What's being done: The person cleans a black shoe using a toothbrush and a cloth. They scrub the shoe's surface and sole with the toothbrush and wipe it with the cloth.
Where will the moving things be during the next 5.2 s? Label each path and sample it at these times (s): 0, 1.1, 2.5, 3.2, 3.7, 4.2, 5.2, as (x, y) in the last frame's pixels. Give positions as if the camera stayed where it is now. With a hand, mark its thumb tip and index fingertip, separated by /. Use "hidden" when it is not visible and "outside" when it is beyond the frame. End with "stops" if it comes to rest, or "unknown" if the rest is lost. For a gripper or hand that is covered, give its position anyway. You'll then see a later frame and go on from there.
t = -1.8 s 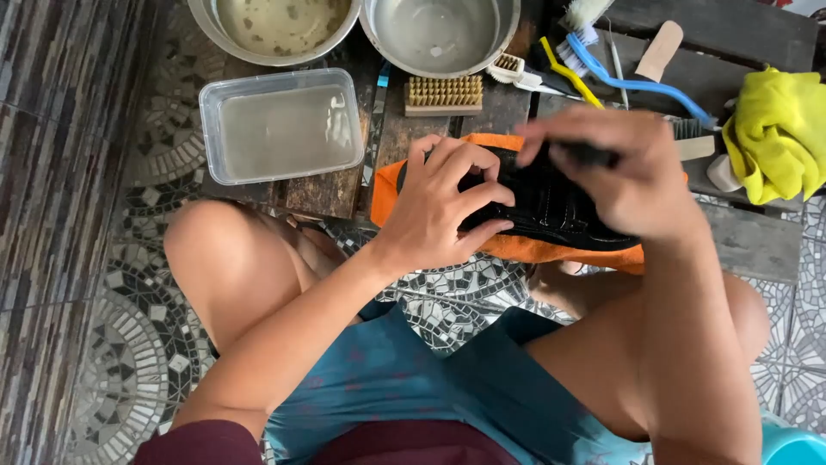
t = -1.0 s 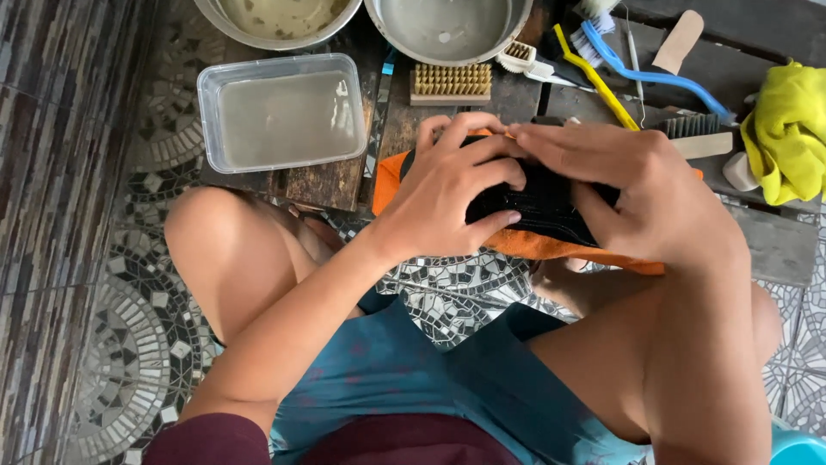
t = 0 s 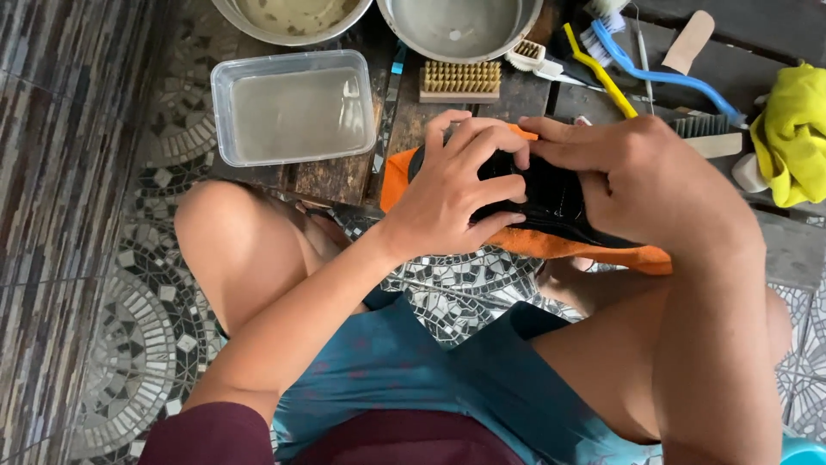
right hand: (582, 163)/(523, 152) (539, 178)/(538, 171) (549, 177)/(563, 206) (542, 197)/(562, 218) (538, 183)/(558, 200) (541, 175)/(565, 202) (532, 192)/(555, 197)

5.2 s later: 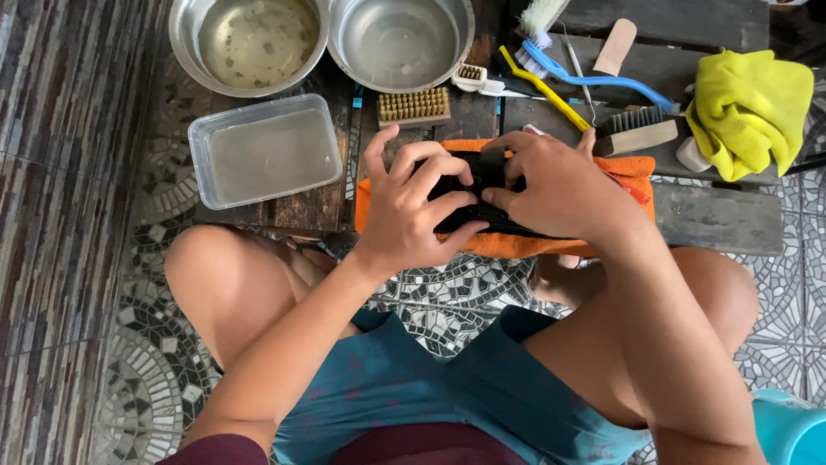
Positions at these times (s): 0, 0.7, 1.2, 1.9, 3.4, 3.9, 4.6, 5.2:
right hand: (488, 197)/(512, 199) (481, 194)/(510, 195) (486, 190)/(507, 198) (489, 193)/(505, 185) (487, 200)/(511, 189) (487, 198)/(506, 186) (486, 202)/(508, 180) (496, 197)/(507, 189)

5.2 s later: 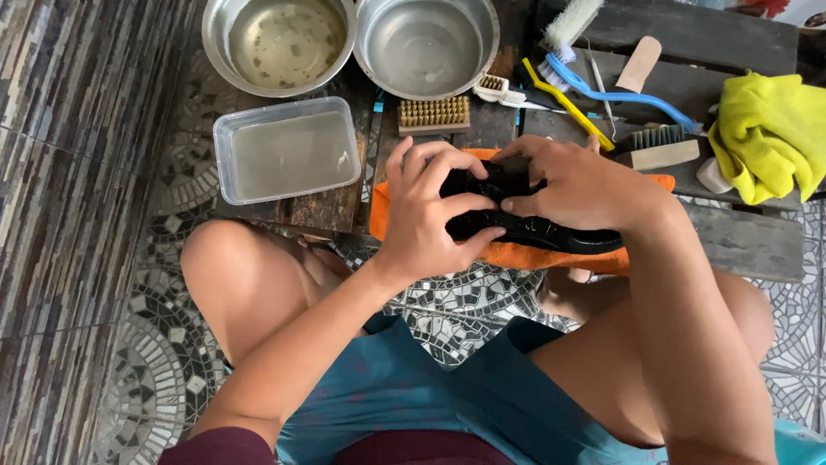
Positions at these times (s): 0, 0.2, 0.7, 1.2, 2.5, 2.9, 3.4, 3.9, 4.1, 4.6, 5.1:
left hand: (505, 225)/(486, 211) (504, 226)/(488, 211) (502, 224)/(483, 212) (507, 226)/(485, 213) (506, 226)/(481, 217) (510, 222)/(486, 218) (512, 223)/(497, 234) (499, 226)/(504, 229) (503, 222)/(504, 227) (514, 226)/(478, 233) (509, 222)/(487, 227)
right hand: (512, 208)/(523, 200) (503, 210)/(525, 204) (502, 207)/(528, 207) (508, 213)/(535, 223) (512, 219)/(531, 223) (512, 216)/(543, 213) (507, 215)/(526, 191) (512, 213)/(528, 201) (511, 211)/(533, 211) (510, 215)/(545, 209) (510, 222)/(537, 223)

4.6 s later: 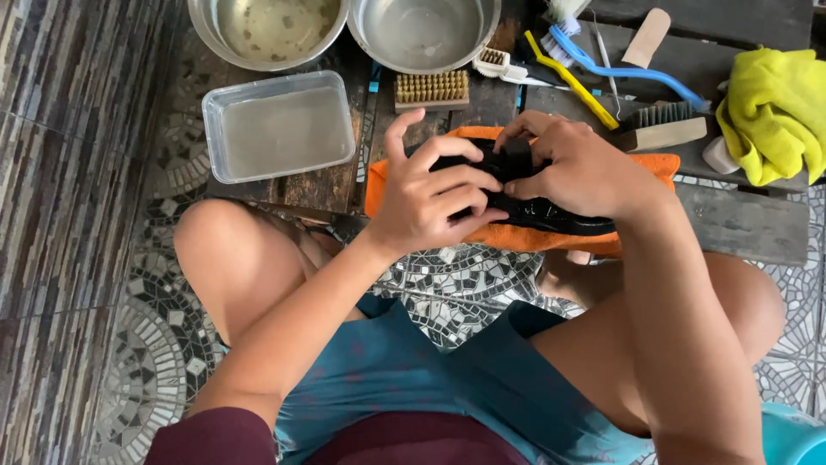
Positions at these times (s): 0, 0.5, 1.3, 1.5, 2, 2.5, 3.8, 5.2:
left hand: (513, 204)/(476, 211) (507, 199)/(485, 205) (509, 192)/(496, 201) (505, 189)/(492, 203) (512, 199)/(494, 190) (501, 188)/(480, 203) (504, 189)/(481, 200) (505, 185)/(496, 193)
right hand: (509, 194)/(546, 188) (509, 201)/(537, 202) (517, 184)/(539, 203) (514, 190)/(528, 206) (506, 188)/(532, 203) (506, 185)/(532, 205) (499, 193)/(524, 196) (520, 205)/(531, 190)

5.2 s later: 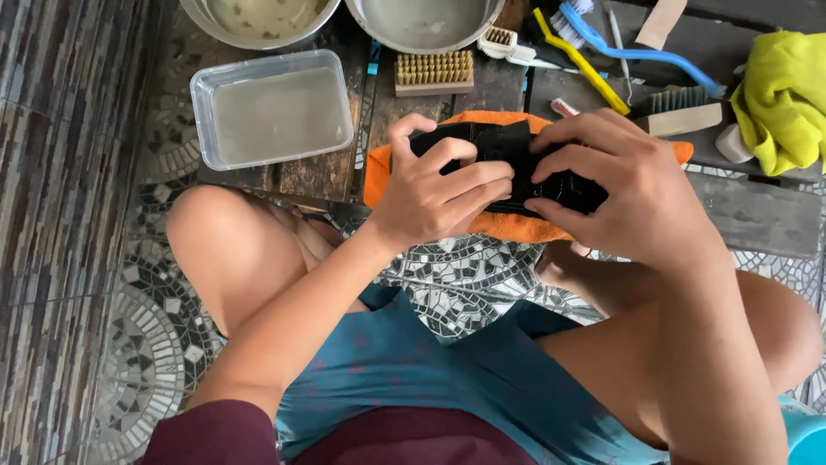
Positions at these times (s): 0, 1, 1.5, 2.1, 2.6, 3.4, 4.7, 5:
black shoe: (519, 171) (522, 169) (517, 169) (512, 176) (512, 172) (502, 175) (499, 173) (493, 170)
black shoe strap piece: (516, 152) (507, 212) (524, 126) (495, 143) (497, 139) (503, 115) (485, 148) (481, 149)
left hand: (512, 174)/(502, 182) (507, 234)/(499, 181) (503, 209)/(490, 185) (477, 138)/(486, 132) (492, 127)/(485, 124) (482, 126)/(480, 113) (478, 181)/(468, 166) (480, 182)/(466, 164)
right hand: (527, 195)/(540, 179) (515, 214)/(520, 219) (523, 138)/(536, 139) (509, 144)/(515, 145) (506, 213)/(509, 119) (509, 114)/(481, 104) (521, 151)/(472, 124) (511, 140)/(469, 118)

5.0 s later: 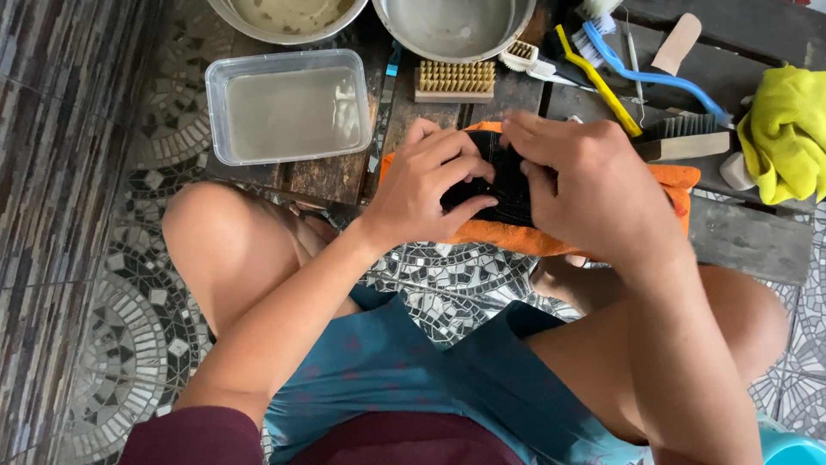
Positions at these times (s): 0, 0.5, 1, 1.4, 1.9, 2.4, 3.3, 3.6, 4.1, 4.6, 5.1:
black shoe: (523, 187) (526, 185) (525, 187) (524, 184) (536, 176) (535, 181) (539, 189) stops
black shoe strap piece: (508, 165) (511, 163) (507, 158) (502, 151) (504, 146) (503, 150) stops
right hand: (541, 158)/(499, 133) (529, 179)/(503, 132) (524, 175)/(491, 152) (499, 141)/(516, 145) (505, 159)/(504, 178) (513, 162)/(523, 183) (500, 176)/(517, 176) (505, 173)/(508, 200) (514, 172)/(517, 200) (525, 169)/(509, 194) (511, 188)/(502, 195)

